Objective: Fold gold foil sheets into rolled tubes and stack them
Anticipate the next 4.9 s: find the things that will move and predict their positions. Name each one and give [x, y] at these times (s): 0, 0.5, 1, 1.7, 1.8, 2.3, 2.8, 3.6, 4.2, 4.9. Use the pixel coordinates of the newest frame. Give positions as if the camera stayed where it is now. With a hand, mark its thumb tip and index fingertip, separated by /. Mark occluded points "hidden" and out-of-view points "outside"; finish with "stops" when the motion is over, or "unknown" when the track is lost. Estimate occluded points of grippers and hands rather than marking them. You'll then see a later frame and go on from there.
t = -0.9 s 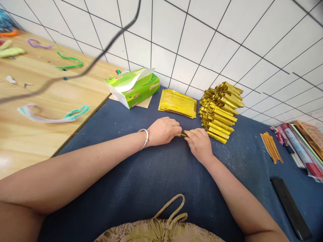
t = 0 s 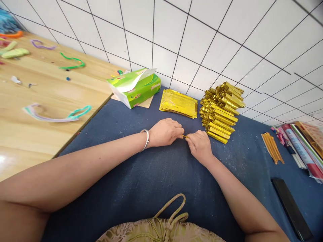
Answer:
narrow folded gold foil strip: [184, 136] [184, 132] [184, 130] [183, 129] [183, 129] [183, 131] [182, 131] [183, 133] [184, 137] [184, 143]
left hand: [182, 136]/[177, 135] [174, 131]/[181, 134] [177, 128]/[175, 128] [174, 125]/[174, 124] [174, 125]/[173, 124] [174, 125]/[170, 126] [173, 126]/[171, 126] [177, 130]/[175, 130] [182, 137]/[180, 135] [183, 142]/[180, 143]
right hand: [187, 139]/[187, 139] [189, 138]/[186, 135] [191, 138]/[189, 133] [193, 136]/[193, 136] [193, 136]/[194, 137] [191, 138]/[195, 142] [190, 138]/[195, 143] [190, 139]/[191, 140] [189, 140]/[188, 140] [187, 144]/[185, 145]

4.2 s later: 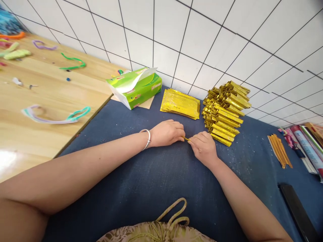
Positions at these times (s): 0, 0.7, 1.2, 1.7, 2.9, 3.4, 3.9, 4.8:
narrow folded gold foil strip: [186, 139] [186, 145] [187, 140] [187, 139] [185, 131] [186, 131] [186, 132] [186, 139]
left hand: [184, 139]/[182, 137] [184, 144]/[181, 146] [182, 139]/[184, 139] [180, 135]/[182, 137] [175, 126]/[178, 127] [178, 127]/[177, 128] [178, 129]/[178, 130] [183, 140]/[180, 139]
right hand: [190, 142]/[189, 142] [188, 147]/[187, 147] [189, 144]/[189, 143] [191, 144]/[190, 144] [194, 141]/[190, 135] [194, 139]/[192, 134] [195, 140]/[193, 141] [189, 143]/[188, 143]

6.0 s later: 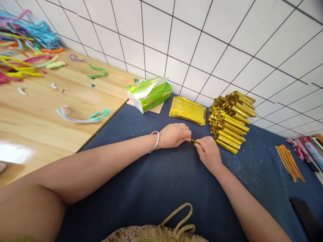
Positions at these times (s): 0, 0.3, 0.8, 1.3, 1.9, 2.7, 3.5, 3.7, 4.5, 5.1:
narrow folded gold foil strip: [193, 141] [193, 146] [192, 144] [192, 140] [192, 134] [193, 134] [191, 135] [191, 135] [192, 135] [191, 138]
left hand: [191, 140]/[187, 140] [192, 146]/[188, 146] [191, 144]/[189, 144] [189, 138]/[188, 140] [184, 130]/[185, 131] [184, 128]/[183, 128] [183, 126]/[181, 128] [183, 126]/[182, 129] [183, 129]/[184, 130] [183, 132]/[181, 134]
right hand: [196, 146]/[195, 144] [194, 147]/[193, 148] [194, 147]/[194, 147] [196, 146]/[194, 145] [201, 142]/[198, 140] [202, 143]/[202, 141] [200, 144]/[201, 147] [200, 145]/[201, 149] [200, 143]/[200, 145] [198, 143]/[198, 144]

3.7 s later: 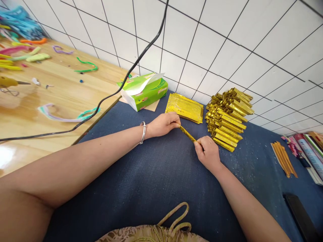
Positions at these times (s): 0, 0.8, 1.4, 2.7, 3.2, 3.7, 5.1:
narrow folded gold foil strip: [188, 134] [189, 133] [187, 136] [188, 140] [189, 142] [189, 138] [190, 133]
left hand: [180, 125]/[178, 127] [180, 127]/[180, 128] [180, 131]/[178, 133] [184, 138]/[181, 138] [186, 145]/[182, 143] [183, 134]/[183, 136] [182, 127]/[182, 127]
right hand: [197, 143]/[198, 147] [197, 141]/[197, 143] [195, 142]/[195, 143] [193, 145]/[193, 146] [193, 146]/[194, 149] [195, 144]/[193, 144] [199, 142]/[197, 141]

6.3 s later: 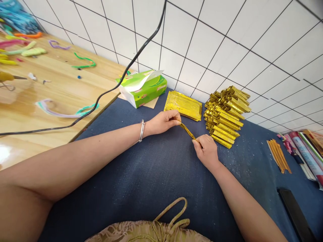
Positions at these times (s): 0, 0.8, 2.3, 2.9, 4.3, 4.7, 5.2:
narrow folded gold foil strip: [188, 130] [188, 140] [189, 134] [189, 131] [186, 136] [188, 137] [187, 143]
left hand: [180, 123]/[178, 124] [187, 138]/[185, 140] [182, 130]/[184, 132] [180, 126]/[180, 126] [179, 130]/[178, 131] [181, 132]/[179, 133] [185, 143]/[180, 143]
right hand: [195, 142]/[197, 147] [191, 144]/[191, 145] [195, 140]/[193, 138] [198, 139]/[196, 138] [193, 142]/[197, 146] [192, 142]/[195, 139] [188, 145]/[188, 145]

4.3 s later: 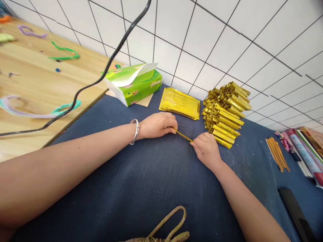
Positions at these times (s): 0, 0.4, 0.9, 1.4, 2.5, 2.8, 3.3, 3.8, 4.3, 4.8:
narrow folded gold foil strip: [184, 136] [187, 137] [185, 145] [185, 142] [188, 130] stops
left hand: [176, 131]/[175, 131] [179, 132]/[176, 134] [183, 144]/[178, 145] [181, 141]/[182, 142] [179, 125]/[182, 126] [179, 123]/[180, 122] [177, 119]/[180, 118] [176, 120]/[178, 121] [175, 120]/[178, 120] [177, 122]/[179, 122]
right hand: [192, 143]/[196, 147] [190, 143]/[193, 139] [186, 146]/[187, 147] [189, 146]/[187, 144] [198, 139]/[193, 135] [198, 138]/[196, 137] [199, 137]/[196, 136] [198, 138]/[198, 140] [197, 138]/[195, 136] [196, 139]/[196, 139]

